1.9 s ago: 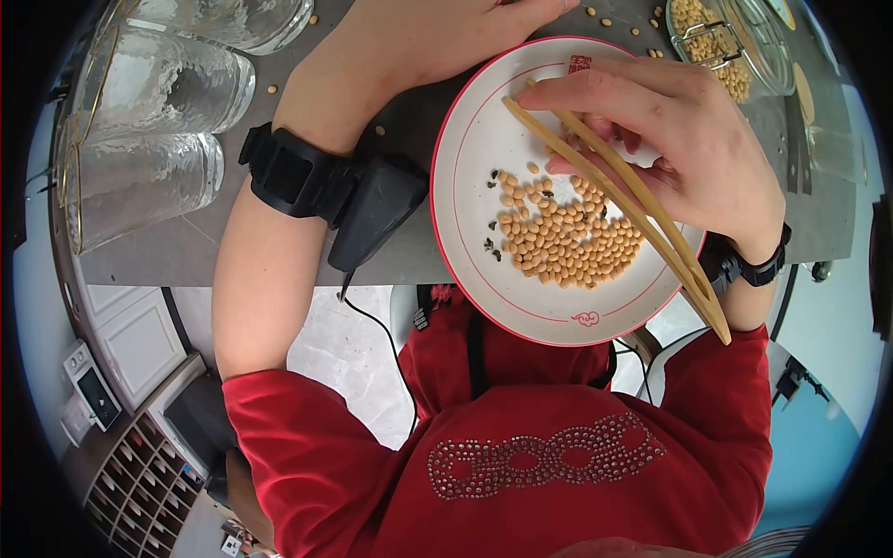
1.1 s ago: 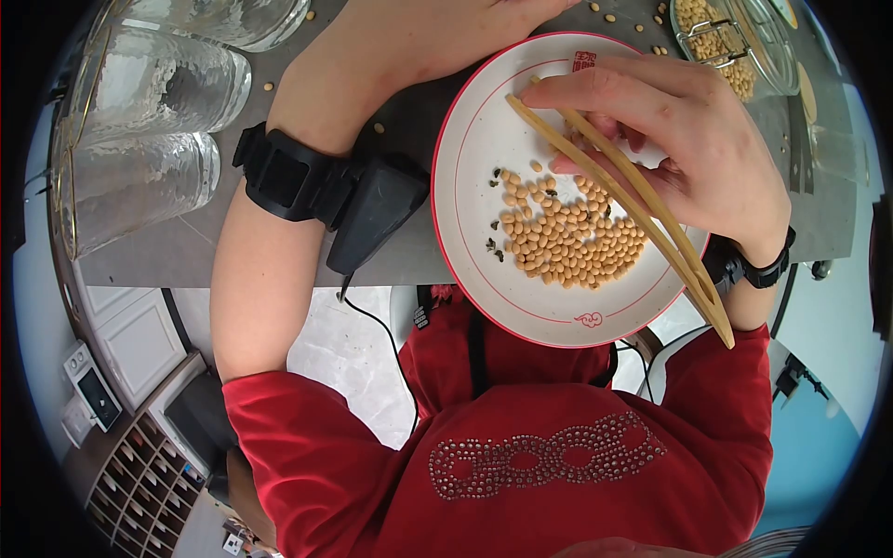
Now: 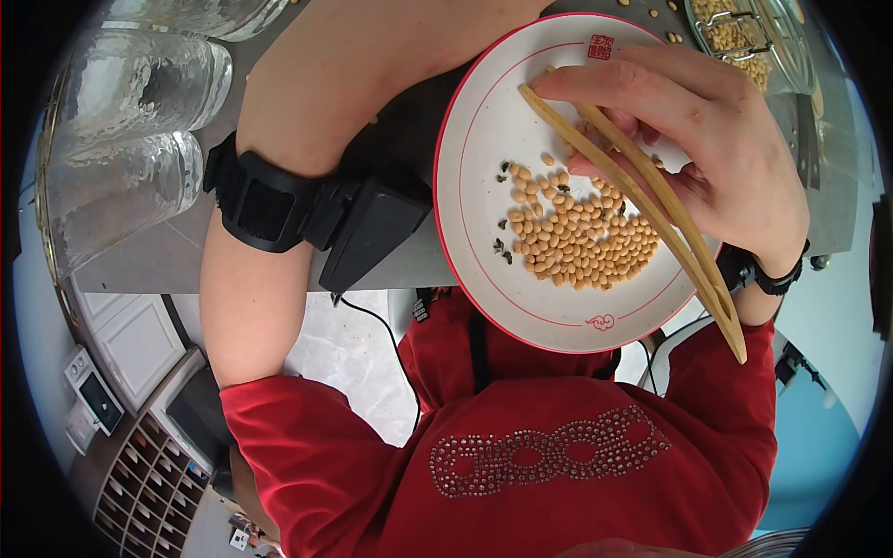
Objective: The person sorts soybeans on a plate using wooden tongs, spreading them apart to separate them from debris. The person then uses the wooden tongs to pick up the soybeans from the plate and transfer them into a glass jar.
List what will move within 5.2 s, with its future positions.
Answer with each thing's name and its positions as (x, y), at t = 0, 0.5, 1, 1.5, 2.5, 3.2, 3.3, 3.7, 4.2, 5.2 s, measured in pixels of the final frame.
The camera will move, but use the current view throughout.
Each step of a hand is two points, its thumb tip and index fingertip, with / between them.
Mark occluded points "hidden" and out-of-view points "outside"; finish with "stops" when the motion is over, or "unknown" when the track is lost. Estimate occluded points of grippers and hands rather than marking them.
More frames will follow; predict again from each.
wooden tongs: (654, 204) (653, 204) (654, 204) (650, 206) (648, 200) (657, 205) (657, 203) (686, 191) (757, 98) (736, 120)
right hand: (587, 166)/(554, 88) (586, 165)/(555, 91) (583, 166)/(550, 88) (580, 167)/(550, 93) (586, 178)/(553, 97) (590, 171)/(556, 89) (592, 165)/(558, 83) (608, 151)/(596, 83) (657, 120)/(643, 84) (646, 158)/(617, 117)

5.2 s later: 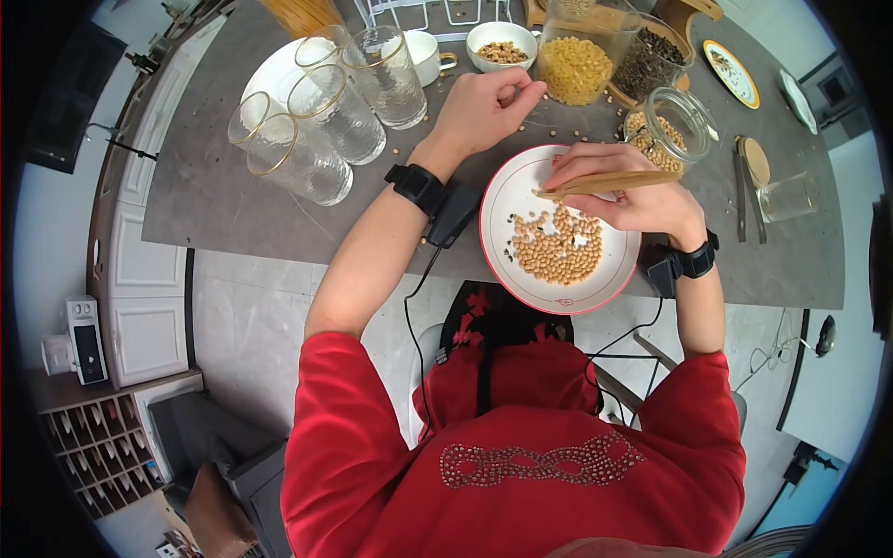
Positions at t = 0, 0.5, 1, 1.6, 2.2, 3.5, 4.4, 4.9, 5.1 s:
wooden tongs: (611, 181) (604, 172) (706, 132) (698, 114) (631, 172) (716, 101) (620, 178) (619, 173) (617, 170)
left hand: (539, 92)/(524, 101) (536, 87)/(519, 98) (531, 84)/(516, 95) (532, 82)/(520, 94) (526, 82)/(519, 94) stops
right hand: (570, 207)/(555, 189) (566, 198)/(555, 183) (649, 145)/(644, 127) (656, 131)/(646, 107) (592, 194)/(579, 175) (666, 101)/(665, 77) (587, 201)/(576, 183) stops

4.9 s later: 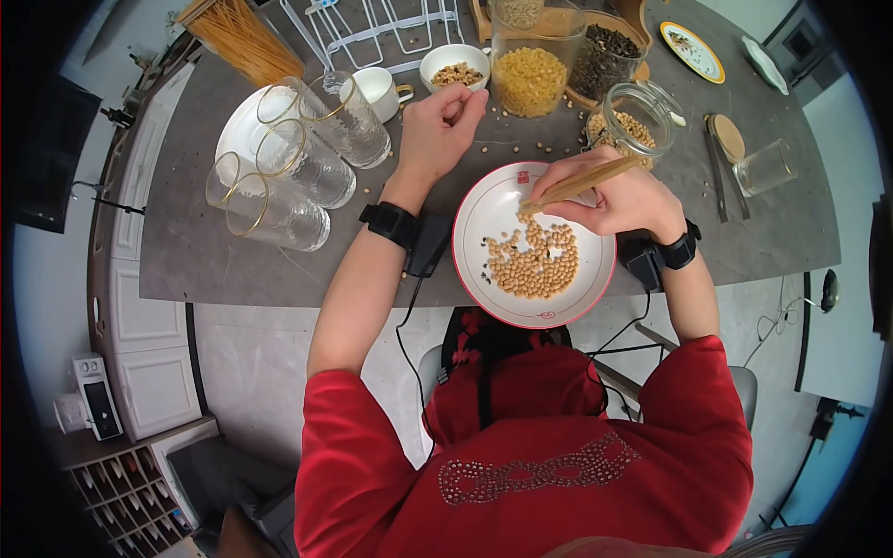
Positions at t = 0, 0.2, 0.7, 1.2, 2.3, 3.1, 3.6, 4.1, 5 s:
wooden tongs: (582, 181) (580, 179) (684, 112) (662, 114) (595, 180) (719, 103) (603, 165) (595, 179) (656, 138)
right hand: (554, 215)/(538, 200) (552, 213)/(539, 199) (635, 124)/(627, 114) (616, 130)/(610, 114) (571, 210)/(560, 198) (671, 106)/(668, 94) (576, 197)/(563, 179) (569, 211)/(558, 198) (611, 165)/(600, 143)

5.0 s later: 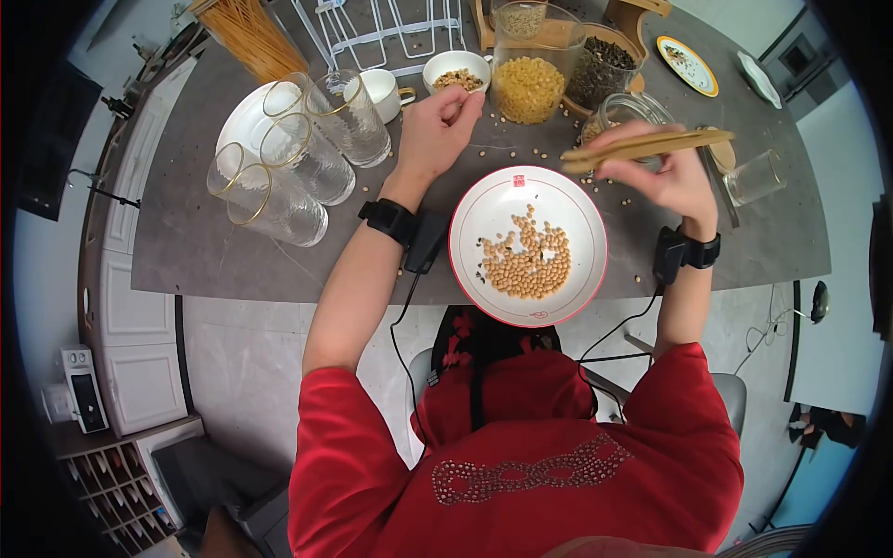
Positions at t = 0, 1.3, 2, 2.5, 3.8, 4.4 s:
wooden tongs: (649, 145) (585, 182) (618, 162) (706, 113) (586, 179) (586, 179)
right hand: (605, 170)/(595, 148) (559, 210)/(543, 201) (581, 188)/(566, 176) (663, 108)/(659, 89) (552, 210)/(541, 191) (553, 210)/(544, 197)

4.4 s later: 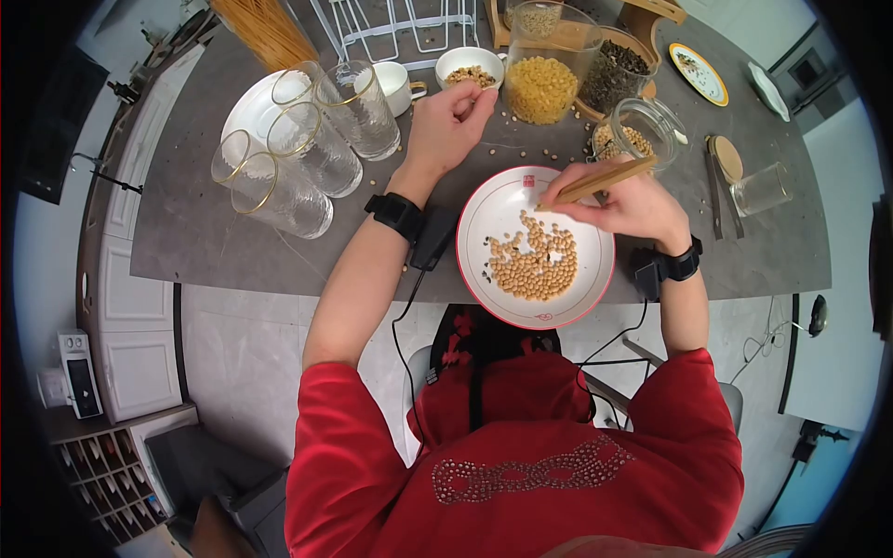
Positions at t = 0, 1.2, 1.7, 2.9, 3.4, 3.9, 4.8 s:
wooden tongs: (597, 183) (644, 159) (585, 182) (728, 123) (690, 122) (652, 220) (677, 208)
right hand: (564, 212)/(555, 198) (586, 156)/(587, 139) (551, 216)/(541, 197) (684, 99)/(683, 89) (634, 119)/(635, 104) (624, 177)/(631, 152) (632, 195)/(635, 154)

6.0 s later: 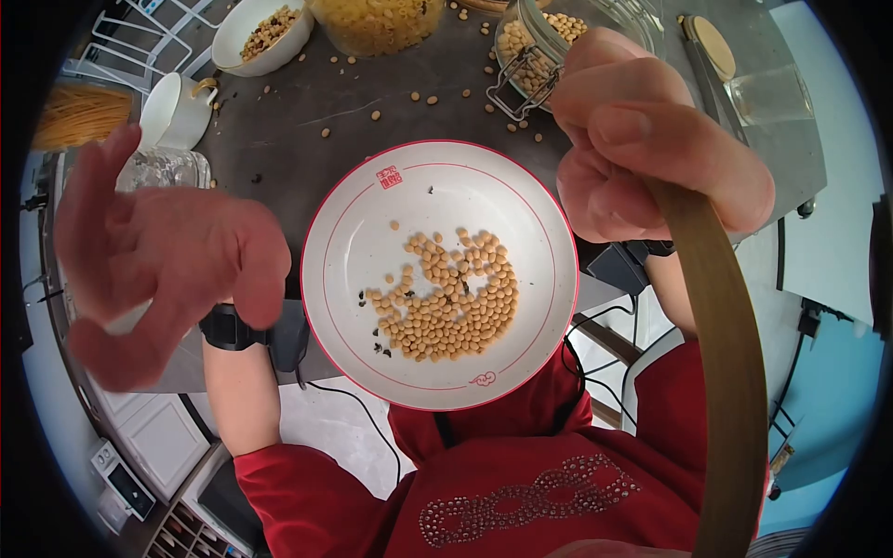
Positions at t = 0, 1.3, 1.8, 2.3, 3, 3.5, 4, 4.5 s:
wooden tongs: (719, 293) (705, 145) (670, 137) (629, 204) (616, 139) (664, 116) (685, 115) (676, 126)
left hand: (223, 322)/(70, 316) (276, 317)/(179, 339) (293, 282)/(211, 264) (324, 230)/(281, 195) (269, 227)/(267, 214) (168, 320)/(241, 356) (187, 230)/(224, 237) (185, 223)/(206, 200)
right hand: (559, 215)/(561, 117) (622, 97)/(634, 73) (613, 180)/(648, 133) (611, 285)/(651, 248) (536, 147)/(559, 114) (587, 39)/(593, 22) (587, 33)/(598, 22) (584, 32)/(601, 25)

